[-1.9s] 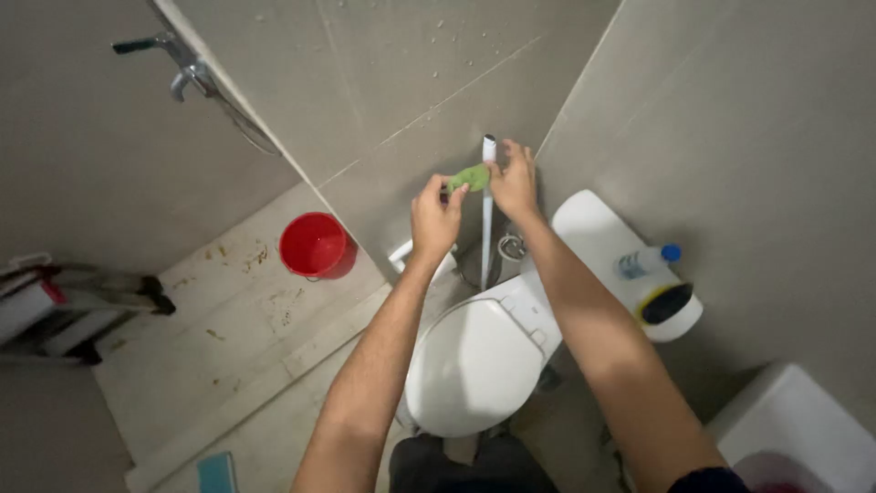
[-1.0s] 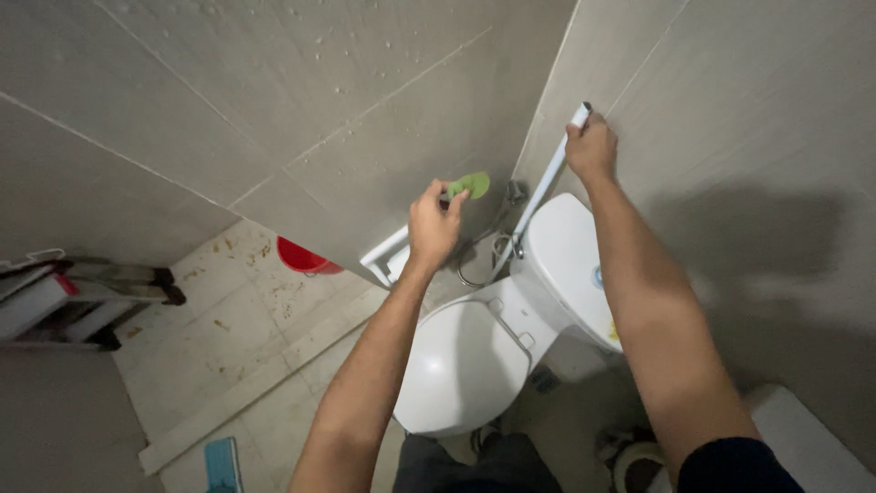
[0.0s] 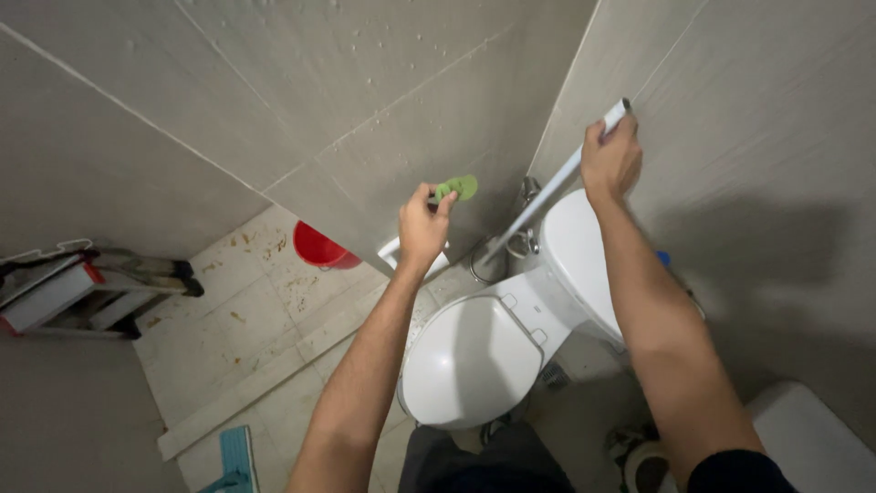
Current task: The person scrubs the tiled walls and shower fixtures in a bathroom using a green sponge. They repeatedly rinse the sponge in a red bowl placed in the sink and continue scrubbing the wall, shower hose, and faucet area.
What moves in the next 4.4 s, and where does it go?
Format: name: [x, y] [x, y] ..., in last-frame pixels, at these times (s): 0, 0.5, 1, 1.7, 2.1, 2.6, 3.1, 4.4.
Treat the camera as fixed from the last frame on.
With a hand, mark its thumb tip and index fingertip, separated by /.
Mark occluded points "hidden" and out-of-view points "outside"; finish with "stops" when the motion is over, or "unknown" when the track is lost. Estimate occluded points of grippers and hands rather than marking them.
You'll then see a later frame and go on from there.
green sponge: [457, 189] [462, 190] [475, 189] outside outside outside outside outside
long white mop pole: [552, 186] [572, 214] [571, 224] stops
left hand: [452, 193]/[442, 191] [458, 195]/[449, 193] [470, 195]/[462, 186] [461, 95]/[456, 46] [283, 23]/outside outside outside [217, 5]/outside
right hand: [600, 125]/[614, 128] [615, 136]/[622, 145] [609, 164]/[615, 164] outside outside outside outside outside

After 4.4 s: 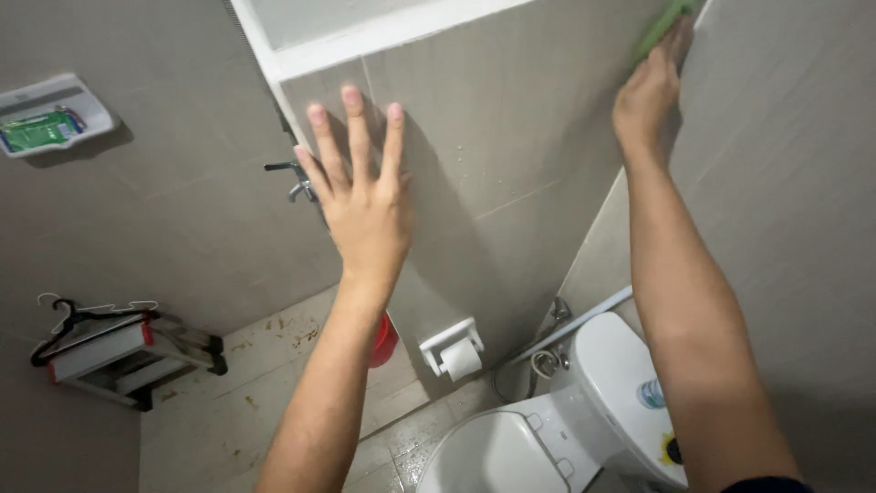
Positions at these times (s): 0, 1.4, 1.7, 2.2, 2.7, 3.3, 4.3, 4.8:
green sponge: [662, 29] [548, 99] [608, 121] [513, 166] [495, 145] [579, 92] [343, 127] [399, 237]
left hand: [401, 167]/[398, 111] [391, 181]/[422, 108] [381, 180]/[420, 106] [385, 188]/[419, 104] [383, 191]/[413, 108] [343, 198]/[290, 139] [311, 220]/[291, 153] [317, 210]/[278, 141]
right hand: [649, 64]/[657, 37] [553, 138]/[566, 97] [594, 147]/[628, 114] [516, 189]/[532, 158] [487, 184]/[508, 143] [566, 118]/[598, 86] [381, 148]/[344, 120] [420, 254]/[397, 249]

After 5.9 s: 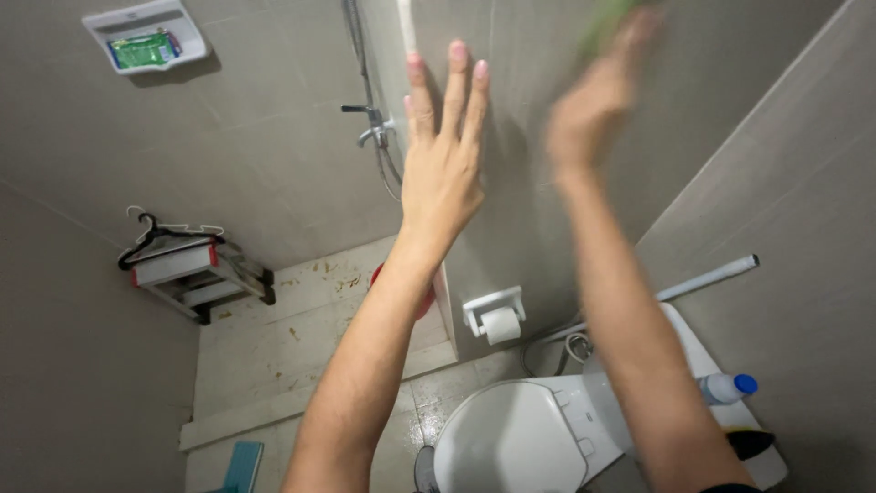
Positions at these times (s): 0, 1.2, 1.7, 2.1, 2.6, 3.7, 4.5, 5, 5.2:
green sponge: [608, 23] [572, 147] [618, 113] [577, 150] [655, 143] [591, 169] [721, 141] [487, 223] [594, 174]
left hand: [448, 146]/[483, 63] [443, 151]/[494, 79] [449, 154]/[500, 84] [442, 161]/[506, 101] [447, 164]/[517, 108] [462, 175]/[525, 124] [458, 178]/[521, 126] [466, 191]/[517, 139] [477, 210]/[525, 163]
right hand: [600, 69]/[637, 21] [594, 171]/[583, 142] [596, 146]/[639, 114] [592, 181]/[592, 155] [626, 170]/[661, 149] [566, 195]/[601, 171] [686, 165]/[718, 149] [464, 257]/[478, 224] [577, 201]/[606, 173]

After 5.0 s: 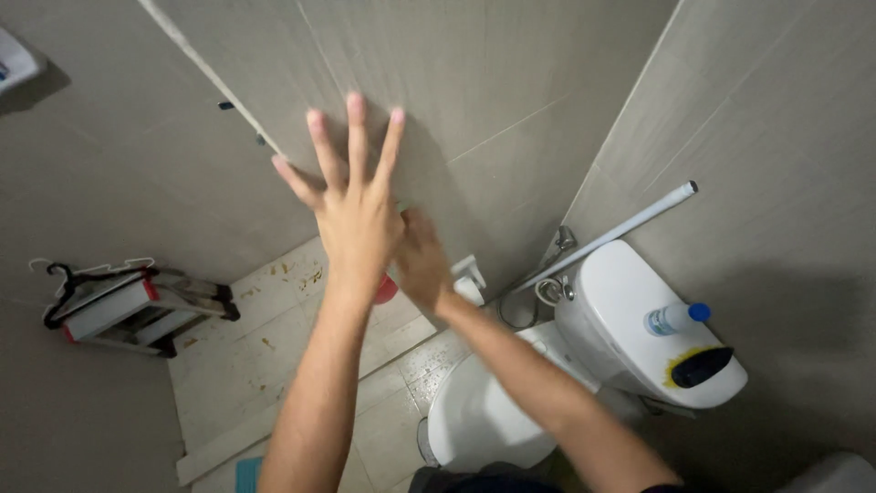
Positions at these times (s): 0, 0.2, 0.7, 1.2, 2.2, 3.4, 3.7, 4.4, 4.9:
green sponge: [401, 208] [499, 132] [580, 107] [393, 214] [400, 212] [380, 164] [385, 174] [396, 197] [476, 62]
left hand: [359, 185]/[393, 119] [379, 203]/[410, 143] [348, 211]/[405, 162] [367, 219]/[297, 216] [332, 242]/[307, 155] [286, 219]/[259, 142] [276, 205]/[226, 116] [322, 171]/[265, 106] [313, 175]/[231, 103]
right hand: [386, 250]/[392, 212] [489, 163]/[510, 128] [559, 134]/[579, 112] [380, 246]/[396, 213] [395, 242]/[397, 212] [368, 196]/[394, 158] [431, 30]/outside [368, 229]/[400, 200] [454, 108]/[488, 65]

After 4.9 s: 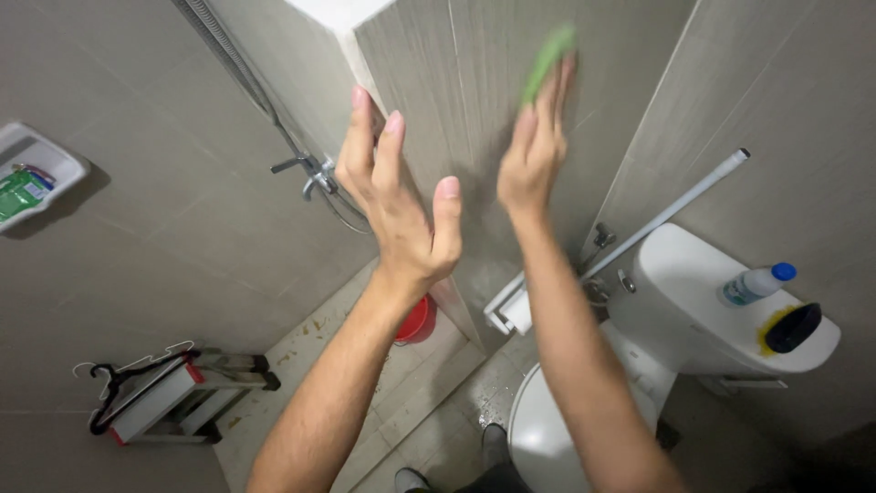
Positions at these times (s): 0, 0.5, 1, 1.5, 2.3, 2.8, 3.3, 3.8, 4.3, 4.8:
green sponge: [547, 62] [494, 230] [502, 268] [491, 85] [559, 142] [561, 205] [598, 68] [590, 170] [614, 73] [613, 155]
left hand: [449, 179]/[388, 118] [453, 201]/[400, 159] [449, 237]/[390, 189] [465, 237]/[423, 184] [485, 224]/[510, 186] [492, 206]/[521, 164] [491, 204]/[513, 169] [495, 213]/[504, 175] [490, 211]/[491, 191] [498, 207]/[496, 189]
right hand: [532, 108]/[558, 63] [464, 259]/[506, 220] [489, 284]/[511, 259] [497, 132]/[516, 80] [548, 169]/[567, 145] [555, 219]/[559, 205] [581, 108]/[606, 76] [580, 184]/[581, 178] [600, 104]/[614, 79] [607, 165]/[607, 160]

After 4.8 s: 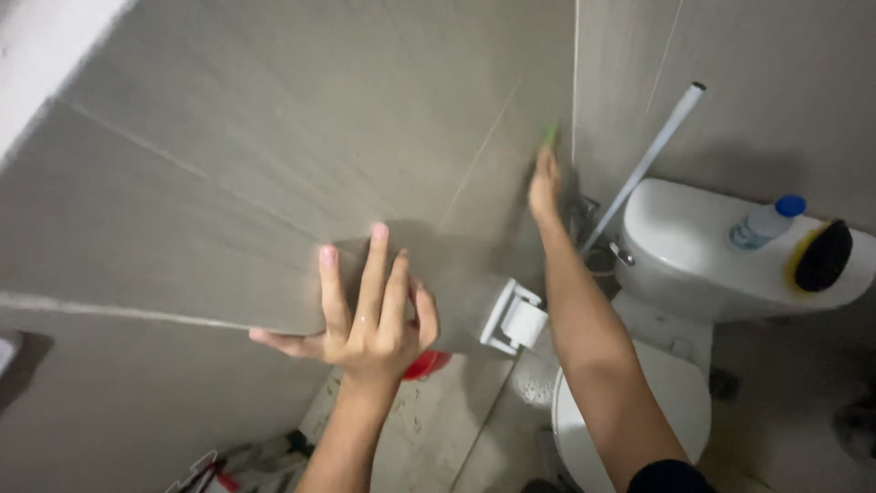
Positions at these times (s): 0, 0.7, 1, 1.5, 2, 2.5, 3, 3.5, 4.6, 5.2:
green sponge: [550, 137] [528, 7] [576, 120] [541, 109] [561, 238] [537, 189] [531, 259] [508, 287] [526, 210] [506, 240]
left hand: [406, 277]/[400, 255] [395, 290]/[391, 273] [407, 302]/[395, 273] [535, 205]/[545, 149] [536, 248]/[569, 188] [507, 266]/[547, 201] [492, 277]/[523, 217] [497, 297]/[521, 233] [483, 313]/[497, 265] [478, 298]/[494, 251]
right hand: [546, 150]/[547, 142] [532, 52]/outside [574, 134]/[582, 121] [546, 136]/[546, 110] [557, 246]/[554, 244] [505, 221]/[522, 194] [531, 255]/[521, 273] [469, 302]/[497, 276] [525, 228]/[527, 209] [507, 262]/[510, 239]

